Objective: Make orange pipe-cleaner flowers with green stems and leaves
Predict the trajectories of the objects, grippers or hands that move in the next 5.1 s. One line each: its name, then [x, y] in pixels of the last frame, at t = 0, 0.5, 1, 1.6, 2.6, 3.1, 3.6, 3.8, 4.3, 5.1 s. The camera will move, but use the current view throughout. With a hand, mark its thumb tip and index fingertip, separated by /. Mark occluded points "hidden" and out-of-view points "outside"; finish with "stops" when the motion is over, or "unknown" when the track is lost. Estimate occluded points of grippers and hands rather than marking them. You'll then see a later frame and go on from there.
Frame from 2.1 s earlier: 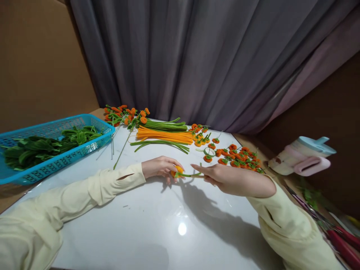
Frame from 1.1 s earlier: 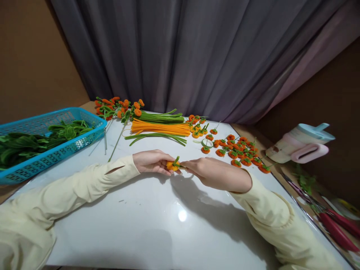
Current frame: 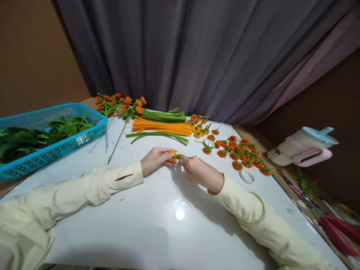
orange pipe-cleaner flower with green stem: [173, 157] [172, 156] [172, 154] [171, 154] [171, 154] [172, 151] [171, 156] [171, 156] [168, 148] [173, 154]
thin wooden stick: hidden hidden hidden [209, 184] [202, 174] [203, 179] [209, 193] [210, 198] [192, 161] hidden
left hand: [177, 155]/[178, 152] [175, 154]/[177, 151] [175, 155]/[176, 151] [173, 158]/[175, 150] [173, 161]/[178, 146] [171, 155]/[178, 150] [171, 153]/[176, 152] [172, 151]/[176, 153] [171, 142]/[172, 144] [175, 149]/[177, 152]
right hand: [186, 166]/[181, 165] [181, 164]/[175, 163] [179, 163]/[175, 167] [175, 158]/[171, 159] [176, 157]/[172, 158] [173, 156]/[171, 158] [172, 162]/[168, 159] [172, 162]/[167, 160] [176, 164]/[173, 164] [176, 158]/[175, 158]

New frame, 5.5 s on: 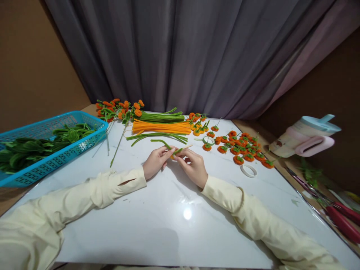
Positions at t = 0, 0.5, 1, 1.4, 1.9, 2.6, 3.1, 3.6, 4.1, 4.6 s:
right hand: [176, 156]/[175, 158] [176, 156]/[176, 158] [180, 154]/[177, 154] [175, 154]/[179, 156] [177, 157]/[176, 160] [181, 164]/[175, 161] [182, 153]/[181, 155] [177, 153]/[178, 157] [179, 156]/[179, 158] [177, 157]/[177, 159]

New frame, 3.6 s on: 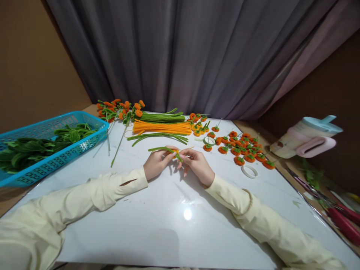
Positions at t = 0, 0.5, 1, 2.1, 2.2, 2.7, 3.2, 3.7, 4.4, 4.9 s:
orange pipe-cleaner flower with green stem: [175, 154] [176, 156] [174, 157] [172, 162] [170, 162] [173, 157] [173, 156] [174, 158] [173, 156] [171, 155]
left hand: [175, 153]/[178, 150] [176, 154]/[179, 153] [177, 154]/[176, 150] [177, 154]/[175, 158] [177, 154]/[174, 156] [173, 152]/[178, 151] stops
right hand: [178, 154]/[179, 157] [180, 156]/[180, 159] [177, 158]/[178, 159] [181, 163]/[178, 157] [179, 163]/[176, 158] [181, 160]/[177, 158] stops

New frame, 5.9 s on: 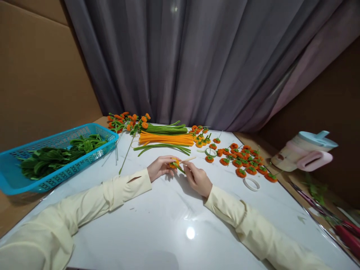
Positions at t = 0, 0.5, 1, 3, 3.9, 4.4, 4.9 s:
orange pipe-cleaner flower with green stem: [174, 164] [173, 164] [165, 164] [169, 167] [169, 163] stops
thin wooden stick: [187, 160] [184, 162] [178, 162] hidden [177, 165] [177, 166] [174, 163]
left hand: [177, 161]/[181, 161] [175, 161]/[179, 162] [169, 160]/[173, 160] [175, 155]/[178, 160] [174, 153]/[175, 161] stops
right hand: [186, 169]/[181, 164] [190, 159]/[188, 160] [182, 161]/[179, 160] unknown

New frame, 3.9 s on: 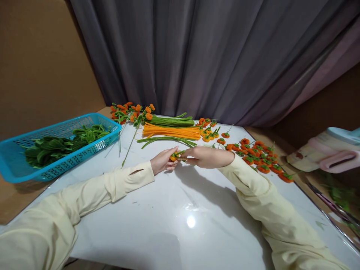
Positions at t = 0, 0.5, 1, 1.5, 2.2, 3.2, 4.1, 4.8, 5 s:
thin wooden stick: [183, 159] [183, 160] [180, 157] [179, 155] [183, 150] [183, 151] [180, 153] [181, 151] [181, 148]
left hand: [180, 147]/[180, 155] [180, 146]/[179, 155] [180, 144]/[178, 154] [179, 144]/[180, 154] [178, 150]/[181, 153] [174, 154]/[179, 148] [175, 139]/[179, 152] [175, 146]/[180, 152] [176, 143]/[179, 152]
right hand: [188, 160]/[182, 164] [186, 164]/[179, 168] [182, 159]/[181, 164] [180, 158]/[177, 161] [185, 158]/[183, 157] [178, 154]/[183, 161] [180, 157]/[172, 152] [180, 155]/[172, 148] [181, 153]/[174, 146]

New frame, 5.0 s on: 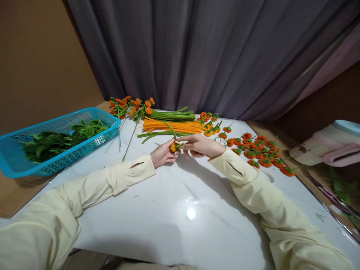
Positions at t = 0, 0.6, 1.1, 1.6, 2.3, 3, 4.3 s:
orange pipe-cleaner flower with green stem: [174, 147] [173, 148] [173, 149] [173, 149] [173, 149] [176, 148] [185, 157]
thin wooden stick: [181, 143] [180, 144] [177, 147] [177, 146] [176, 148] [181, 143] [199, 157]
left hand: [177, 138]/[179, 146] [176, 141]/[176, 150] [178, 141]/[177, 150] [177, 140]/[175, 149] [178, 141]/[175, 151] [180, 142]/[179, 149] [188, 157]/[188, 153]
right hand: [181, 148]/[174, 141] [179, 147]/[175, 147] [179, 146]/[176, 148] [177, 152]/[175, 147] [178, 149]/[177, 150] [178, 150]/[180, 147] [190, 160]/[189, 160]

